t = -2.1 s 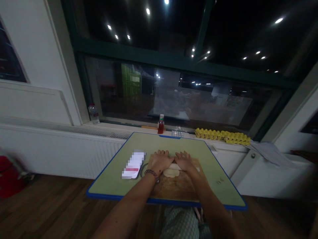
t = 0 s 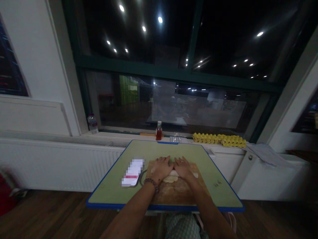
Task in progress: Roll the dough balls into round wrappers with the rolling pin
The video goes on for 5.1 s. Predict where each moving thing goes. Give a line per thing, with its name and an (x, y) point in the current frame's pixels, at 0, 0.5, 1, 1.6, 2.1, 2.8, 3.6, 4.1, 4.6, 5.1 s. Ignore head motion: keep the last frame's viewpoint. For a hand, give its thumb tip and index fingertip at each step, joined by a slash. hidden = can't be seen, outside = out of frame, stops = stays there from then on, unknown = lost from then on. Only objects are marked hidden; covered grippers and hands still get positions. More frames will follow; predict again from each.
wooden rolling pin: (174, 173) (175, 171) (175, 172) (175, 177) (174, 179) (175, 177) (173, 169) (173, 168) (182, 162) (181, 162)
left hand: (172, 164)/(170, 158) (168, 158)/(165, 154) (170, 162)/(168, 158) (174, 169)/(174, 161) (173, 174)/(175, 164) (173, 170)/(175, 163) (169, 154)/(169, 156) (162, 172)/(165, 163) (167, 178)/(165, 168) (169, 174)/(168, 172)

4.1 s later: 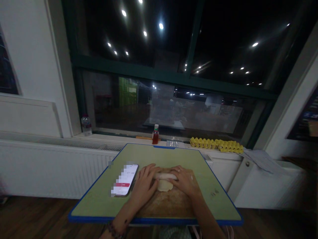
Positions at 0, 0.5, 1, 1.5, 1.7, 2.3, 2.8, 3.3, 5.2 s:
wooden rolling pin: (168, 176) (178, 168) (177, 168) (177, 168) (177, 168) (177, 168) (178, 169) (179, 168) (173, 189)
flattened piece of dough: (164, 185) (164, 184) (164, 185) (163, 183) (161, 184) (167, 187) (168, 199) (166, 189) (165, 193)
left hand: (156, 179)/(160, 170) (162, 186)/(160, 175) (163, 182)/(163, 180) (163, 181)/(162, 171) (160, 181)/(161, 174) (163, 192)/(169, 190) (170, 211)/(172, 194) (168, 181)/(164, 191) (164, 177)/(168, 168)
right hand: (169, 179)/(168, 174) (176, 169)/(178, 167) (175, 169)/(177, 168) (175, 169)/(177, 168) (175, 169)/(177, 168) (175, 170)/(177, 168) (175, 170)/(177, 168) (177, 169)/(178, 167) (177, 183)/(175, 178)

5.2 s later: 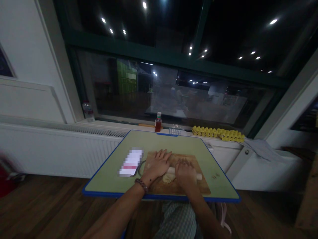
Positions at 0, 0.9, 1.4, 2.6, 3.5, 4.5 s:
wooden rolling pin: (176, 171) (173, 166) (170, 165) (186, 158) (183, 159) (173, 169)
flattened piece of dough: (169, 176) (169, 176) (169, 176) (171, 166) (169, 171) (167, 173)
left hand: (168, 161)/(171, 153) (168, 157)/(169, 150) (166, 158)/(165, 159) (169, 163)/(167, 159) (165, 167)/(166, 159) (163, 158)/(161, 151)
right hand: (180, 167)/(179, 163) (176, 160)/(174, 159) (174, 158)/(171, 153) (191, 159)/(191, 160) (189, 161)/(189, 159) (169, 157)/(169, 157)

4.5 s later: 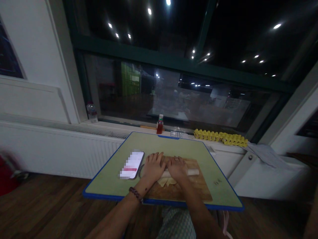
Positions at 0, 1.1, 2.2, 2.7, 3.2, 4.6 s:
wooden rolling pin: (174, 173) (173, 167) (174, 172) (174, 183) (174, 189) (186, 162)
left hand: (164, 162)/(162, 154) (166, 156)/(164, 151) (167, 158)/(165, 156) (165, 173)/(168, 163) (164, 184)/(170, 171) (171, 174)/(172, 169)

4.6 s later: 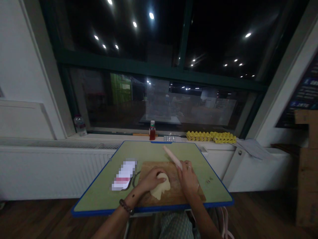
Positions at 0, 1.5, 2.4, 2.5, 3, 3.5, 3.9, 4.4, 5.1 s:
wooden rolling pin: (179, 165) (168, 182) (169, 178) (169, 180) (168, 188) (168, 180) (167, 187) (169, 189) (182, 161)
left hand: (165, 178)/(166, 174) (159, 173)/(162, 164) (160, 167)/(161, 158) (160, 170)/(161, 160) (156, 181)/(160, 172) (159, 167)/(160, 160) (158, 180)/(161, 170) (152, 174)/(154, 161) (163, 181)/(162, 172)
right hand: (180, 167)/(181, 163) (168, 173)/(168, 166) (169, 169)/(168, 162) (169, 171)/(167, 163) (169, 182)/(168, 171) (168, 168)/(168, 161) (165, 181)/(164, 170) (175, 191)/(170, 178) (183, 165)/(184, 163)

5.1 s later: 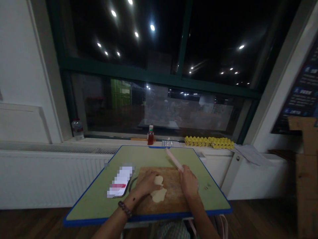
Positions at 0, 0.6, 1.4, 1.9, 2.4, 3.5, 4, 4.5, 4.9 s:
wooden rolling pin: (180, 167) (176, 169) (171, 179) (169, 179) (168, 185) (168, 174) stops
flattened piece of dough: (158, 189) (163, 179) stops
left hand: (160, 188)/(160, 178) (155, 175)/(158, 171) (160, 169)/(160, 163) (158, 169)/(158, 162) (158, 174)/(160, 166) (158, 162)/(155, 160) (156, 164)/(153, 161) stops
right hand: (182, 171)/(183, 169) (178, 172)/(178, 170) (174, 175)/(171, 171) (164, 169)/(166, 163) (165, 176)/(164, 168) unknown

